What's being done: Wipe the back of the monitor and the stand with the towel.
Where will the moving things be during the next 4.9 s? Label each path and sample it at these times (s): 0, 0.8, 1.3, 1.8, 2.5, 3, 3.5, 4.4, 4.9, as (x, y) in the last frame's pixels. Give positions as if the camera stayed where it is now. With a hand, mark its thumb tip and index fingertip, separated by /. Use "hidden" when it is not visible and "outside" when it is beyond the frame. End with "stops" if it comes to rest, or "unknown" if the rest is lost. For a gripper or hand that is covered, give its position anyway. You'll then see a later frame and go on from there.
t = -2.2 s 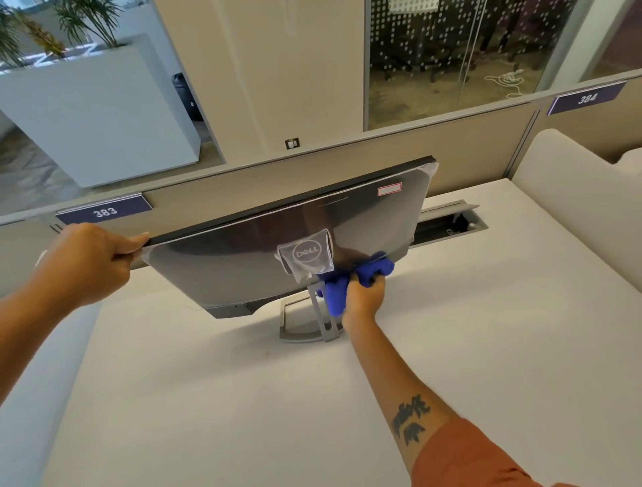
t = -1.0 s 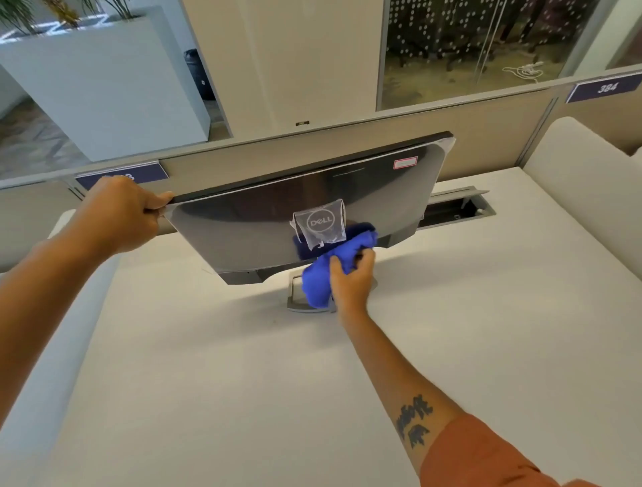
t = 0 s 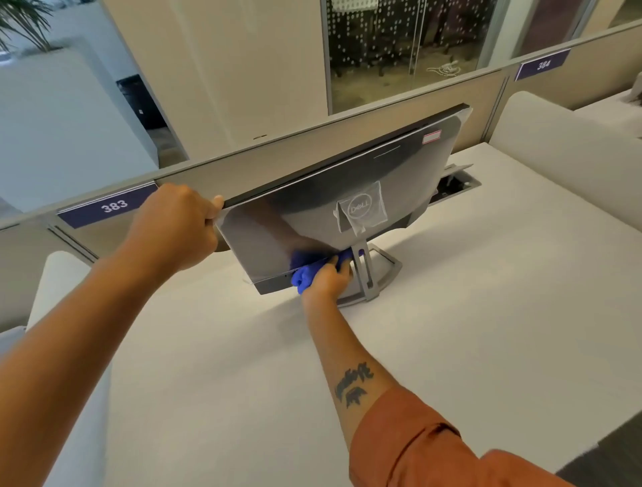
blue towel: (314, 272) (294, 287) (294, 316) (335, 291) (347, 304) (368, 320) (399, 293) (373, 266) (393, 286)
left hand: (209, 212)/(220, 211) (216, 206)/(221, 212) (213, 207)/(220, 212) (211, 211)/(220, 214) (212, 215)/(224, 212) (205, 216)/(218, 208) (204, 227)/(221, 214) (199, 229)/(215, 211) (202, 225)/(216, 208)
right hand: (332, 260)/(339, 252) (315, 276)/(316, 271) (303, 301)/(303, 300) (319, 289)/(315, 271) (347, 309)/(343, 286) (369, 316)/(356, 295) (406, 285)/(396, 272) (375, 251)/(365, 250) (390, 273)/(391, 264)

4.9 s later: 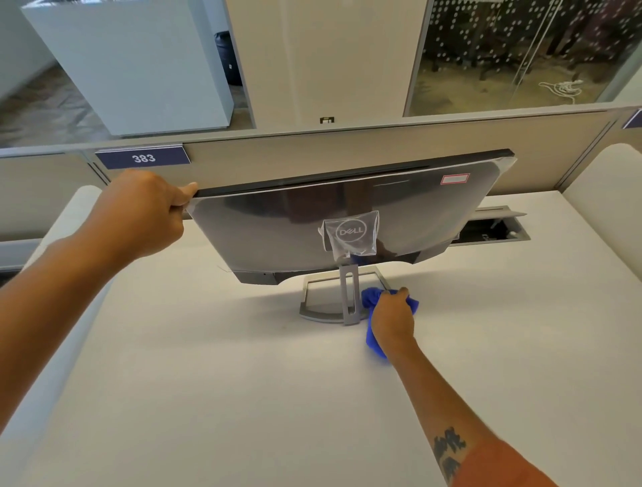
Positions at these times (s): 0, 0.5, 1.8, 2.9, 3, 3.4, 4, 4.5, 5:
blue towel: (377, 319) (366, 362) (325, 339) (298, 310) (285, 292) (275, 294) (271, 347) (316, 345) (335, 283)
left hand: (171, 209)/(193, 195) (170, 206)/(194, 194) (175, 203)/(191, 202) stops
right hand: (379, 305)/(384, 296) (366, 324)/(374, 338) (347, 312)/(335, 322) (317, 287)/(321, 287) (311, 278)/(322, 270) (301, 281)/(301, 278) (278, 320)/(271, 312) (321, 314)/(310, 306) (339, 256)/(352, 247)

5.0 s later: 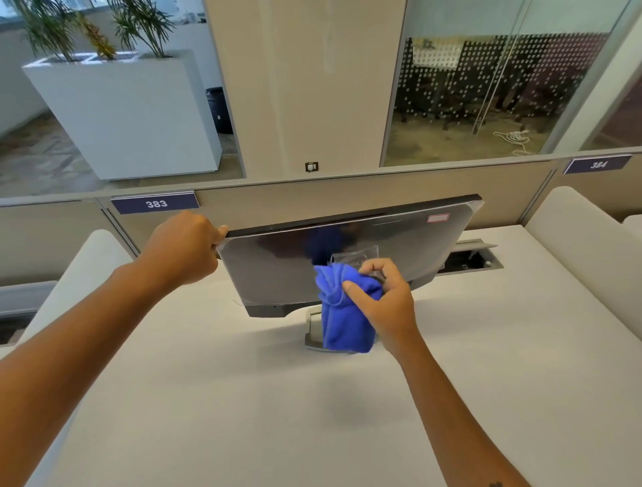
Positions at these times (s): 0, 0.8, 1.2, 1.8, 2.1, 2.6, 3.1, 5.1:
blue towel: (347, 308) (339, 258) (351, 292) (308, 309) (311, 326) (261, 327) (266, 289) (450, 243)
left hand: (213, 241)/(221, 241) (215, 240)/(225, 239) (216, 238)/(222, 240) (216, 239)/(219, 247) (215, 240)/(221, 241) (213, 238)/(223, 238) (214, 236)/(213, 252) unknown
right hand: (349, 285)/(360, 276) (343, 242)/(360, 236) (362, 279)/(375, 274) (305, 318)/(297, 299) (312, 312)/(328, 307) (275, 300)/(282, 306) (253, 292)/(246, 282) (465, 230)/(479, 220)

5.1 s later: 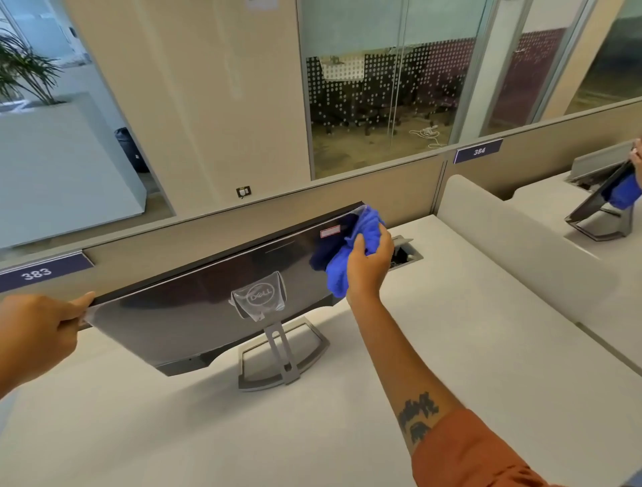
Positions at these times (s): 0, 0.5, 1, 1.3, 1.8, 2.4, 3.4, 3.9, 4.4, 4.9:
blue towel: (351, 253) (326, 310) (309, 338) (280, 366) (268, 360) (264, 382) (279, 398) (282, 411) (300, 431) (361, 423)
right hand: (361, 238)/(372, 225) (339, 294)/(337, 290) (318, 317)/(311, 312) (291, 343)/(289, 341) (278, 356)/(272, 345) (273, 364)/(277, 345) (284, 371)/(283, 368) (276, 382)/(291, 377) (293, 393)/(302, 381) (353, 391)/(357, 372)

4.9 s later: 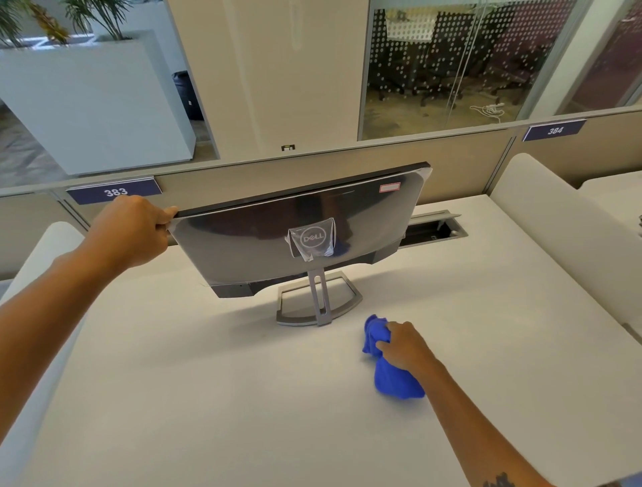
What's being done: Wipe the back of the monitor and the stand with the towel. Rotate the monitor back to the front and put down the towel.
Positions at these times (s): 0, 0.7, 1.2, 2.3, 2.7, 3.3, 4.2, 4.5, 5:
Dell monitor with silver stand: (305, 232) (305, 234) (304, 236) (288, 241) (276, 251) (288, 263) (291, 268) (292, 265) (296, 250)
blue towel: (391, 363) (409, 384) stops
left hand: (165, 223)/(171, 227) (166, 222)/(172, 225) (168, 221)/(166, 207) (171, 262)/(164, 247) (203, 298)/(198, 294) (319, 338)/(322, 306) (261, 202)/(295, 196) (255, 200)/(292, 196) (260, 178)/(272, 188)
right hand: (382, 341)/(387, 326) (390, 343)/(411, 325) (410, 199)/(422, 187) (327, 168)/(359, 169) (277, 172)/(318, 173) (264, 207)/(288, 190) (285, 313)/(313, 298) (299, 305)/(318, 296) (389, 253)/(385, 240)

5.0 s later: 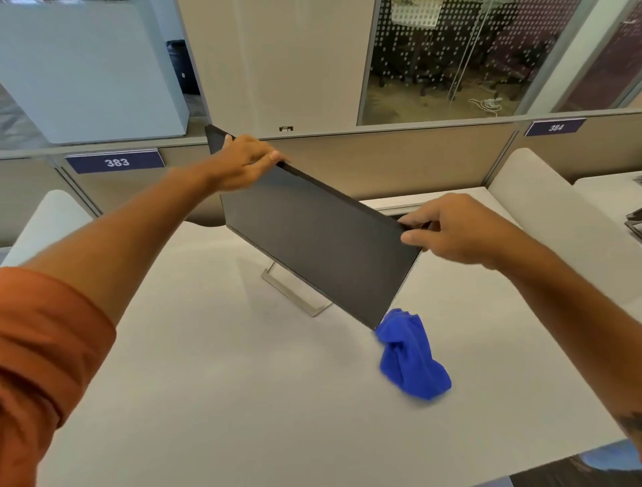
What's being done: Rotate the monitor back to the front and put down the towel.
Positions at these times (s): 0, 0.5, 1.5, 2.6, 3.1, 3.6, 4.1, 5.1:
blue towel: (411, 355) (411, 355) (411, 355) (346, 310) (282, 310) (341, 315) (387, 327) (395, 374)
left hand: (278, 155)/(287, 166) (229, 163)/(230, 166) (191, 188)/(192, 184) (190, 187)/(189, 179) (188, 189)/(189, 180) (191, 188)/(192, 180) (205, 209)/(180, 191) (392, 369)/(379, 352)
right hand: (404, 235)/(399, 223) (436, 184)/(422, 173) (435, 231)/(436, 217) (347, 308)/(336, 286) (283, 306)/(272, 293) (339, 315)/(324, 297) (380, 309)/(371, 301) (390, 345)/(408, 330)

